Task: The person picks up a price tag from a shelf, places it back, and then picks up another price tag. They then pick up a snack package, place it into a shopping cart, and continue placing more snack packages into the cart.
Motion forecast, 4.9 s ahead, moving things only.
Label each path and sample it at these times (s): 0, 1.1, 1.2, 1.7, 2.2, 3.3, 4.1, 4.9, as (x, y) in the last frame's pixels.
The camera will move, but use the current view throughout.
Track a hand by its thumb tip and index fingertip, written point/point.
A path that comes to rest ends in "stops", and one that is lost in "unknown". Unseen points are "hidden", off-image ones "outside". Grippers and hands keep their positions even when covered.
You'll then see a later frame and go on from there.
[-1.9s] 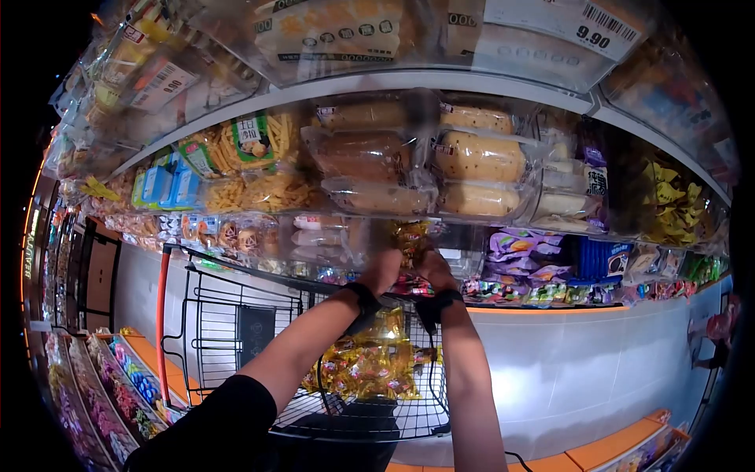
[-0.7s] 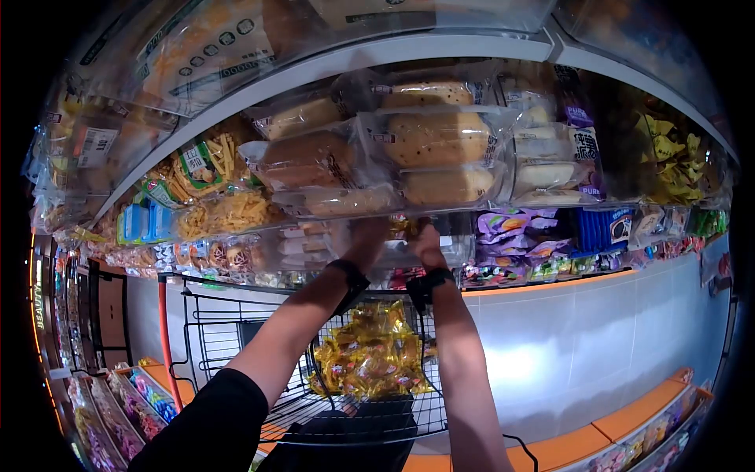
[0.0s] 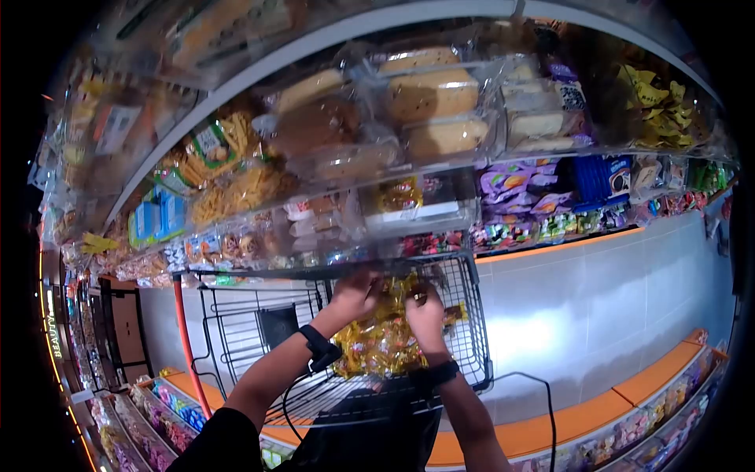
gold snack packet: (395, 293) (291, 398) (271, 423) (219, 436) (177, 410) (205, 425) (248, 409) (408, 211)
left hand: (378, 284)/(378, 277) (258, 421)/(262, 403) (234, 443)/(236, 428) (197, 455)/(198, 443) (158, 438)/(159, 424) (161, 434)/(168, 423) (201, 413)/(214, 408) (386, 231)/(385, 216)
right hand: (408, 295)/(415, 289) (272, 424)/(283, 408) (249, 447)/(256, 435) (180, 452)/(190, 458) (167, 450)/(162, 431) (184, 452)/(182, 437) (228, 443)/(233, 426) (414, 227)/(420, 211)

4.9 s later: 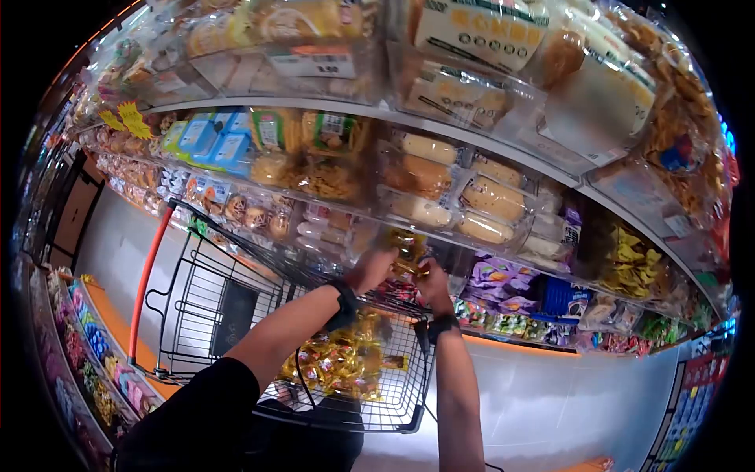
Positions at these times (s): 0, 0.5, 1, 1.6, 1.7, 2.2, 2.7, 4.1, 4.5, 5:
gold snack packet: hidden hidden hidden hidden hidden (371, 358) (387, 344) (406, 256) stops
left hand: (391, 269)/(396, 257) (394, 259)/(394, 251) (396, 270)/(400, 268) (364, 339)/(372, 333) (360, 347)/(366, 341) (362, 350)/(361, 340) (376, 344)/(378, 335) (385, 268)/(383, 268) (382, 273)/(383, 270) (385, 288)/(384, 279)
right hand: (410, 276)/(420, 266) (403, 264)/(411, 257) (428, 280)/(435, 271) (366, 358)/(372, 352) (364, 359)/(373, 351) (379, 345)/(368, 356) (404, 348)/(396, 338) (407, 273)/(413, 266) stops

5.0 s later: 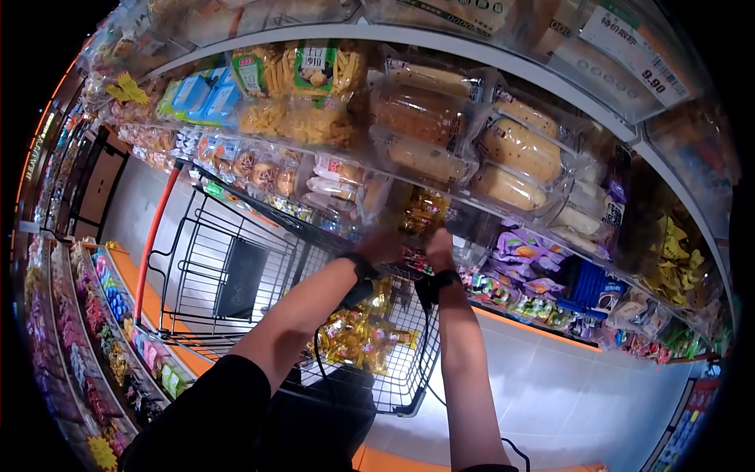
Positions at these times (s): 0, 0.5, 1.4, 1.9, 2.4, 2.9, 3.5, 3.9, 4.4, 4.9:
gold snack packet: hidden hidden (354, 333) (254, 317) (149, 414) outside hidden hidden hidden hidden
left hand: (398, 253)/(399, 243) (393, 276)/(405, 259) (351, 327)/(347, 315) (221, 316)/(230, 283) (96, 357)/(104, 311) unknown
right hand: (424, 233)/(430, 231) (401, 321)/(406, 314) (358, 328)/(358, 335) (283, 314)/(281, 307) (169, 454)/(187, 423) outside unknown

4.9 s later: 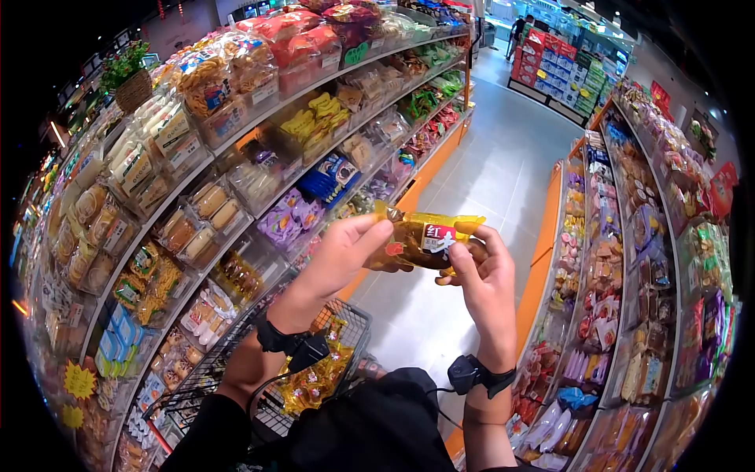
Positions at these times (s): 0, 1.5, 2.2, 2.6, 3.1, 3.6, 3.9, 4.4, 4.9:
gold snack packet: (422, 240) (308, 261) (274, 271) (268, 277) (272, 252) (256, 264) (255, 282) (248, 280) (256, 278)
left hand: (386, 225)/(403, 232) (289, 231)/(309, 219) (235, 252)/(277, 241) (229, 270)/(263, 247) (222, 255)/(263, 244) (228, 265)/(241, 254) (241, 287)/(239, 283) (248, 291)/(242, 290) (257, 298)/(258, 294)
right hand: (455, 244)/(456, 229) (311, 277)/(318, 269) (288, 270)/(285, 266) (274, 298)/(273, 280) (285, 281)/(282, 244) (263, 269)/(266, 250) (261, 279)/(258, 267) (254, 277)/(249, 272) (265, 266)/(263, 262)

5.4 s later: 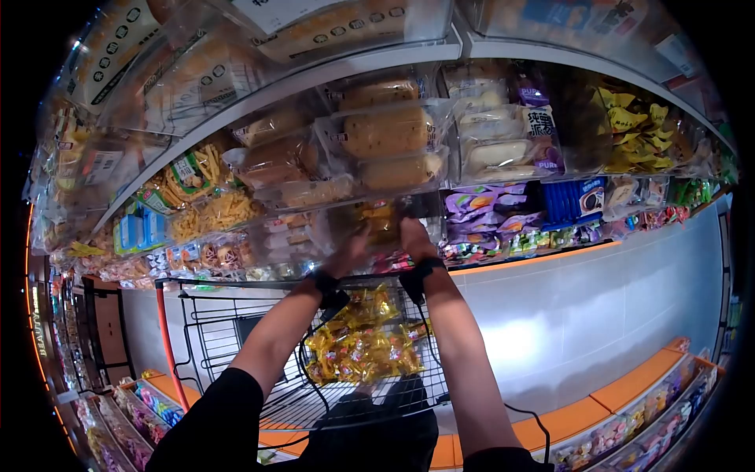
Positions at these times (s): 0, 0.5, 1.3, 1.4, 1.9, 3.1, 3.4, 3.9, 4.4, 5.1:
gold snack packet: hidden hidden hidden hidden hidden hidden (359, 331) (356, 327) (361, 324) (328, 324)
left hand: (366, 251)/(372, 222) (385, 243)/(376, 227) (368, 231)/(366, 227) (372, 236)/(367, 234) (372, 241)/(373, 235) (349, 315)/(353, 311) (342, 332)/(338, 318) (339, 328)/(331, 313) (350, 321)/(337, 308) (334, 320)/(338, 302)
right hand: (402, 234)/(400, 228) (389, 237)/(390, 231) (379, 226)/(386, 218) (379, 229)/(389, 217) (382, 235)/(390, 226) (373, 338)/(387, 321) (356, 342)/(371, 320) (363, 334)/(364, 326) (372, 317)/(378, 309) (335, 335)/(344, 310)

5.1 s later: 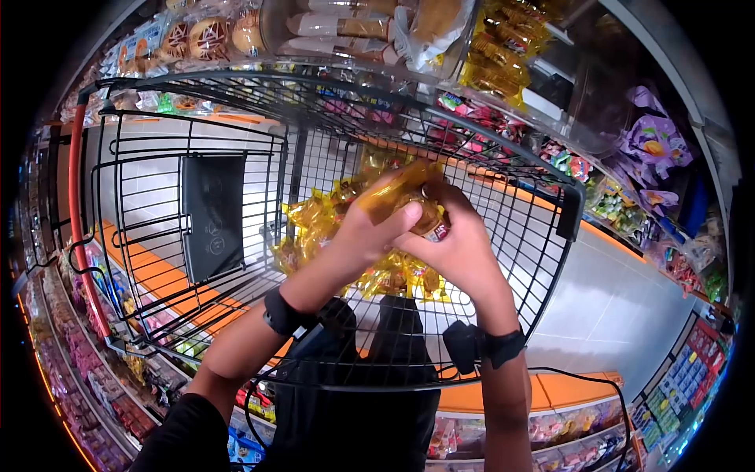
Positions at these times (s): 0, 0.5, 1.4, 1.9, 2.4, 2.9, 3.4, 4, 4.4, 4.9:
gold snack packet: (395, 192) (483, 57) (536, 30) (526, 35) (526, 18) (531, 4) outside outside outside outside
gold snack packet: (427, 219) (538, 79) (530, 64) (539, 72) (531, 89) (531, 89) (531, 89) (531, 89) (531, 89) hidden
left hand: (415, 206)/(422, 168) (508, 72)/(508, 30) (532, 28)/(554, 2) (520, 60)/(533, 33) (530, 29)/outside (534, 23)/outside (530, 23)/outside (523, 12)/outside stops
right hand: (397, 237)/(423, 186) (541, 89)/(544, 79) (507, 90)/(511, 53) (503, 96)/(501, 63) (528, 60)/(537, 28) (508, 60)/(507, 26) (507, 29)/(505, 23) (520, 22)/(523, 4) (516, 27)/(513, 9) (520, 8)/(520, 1)

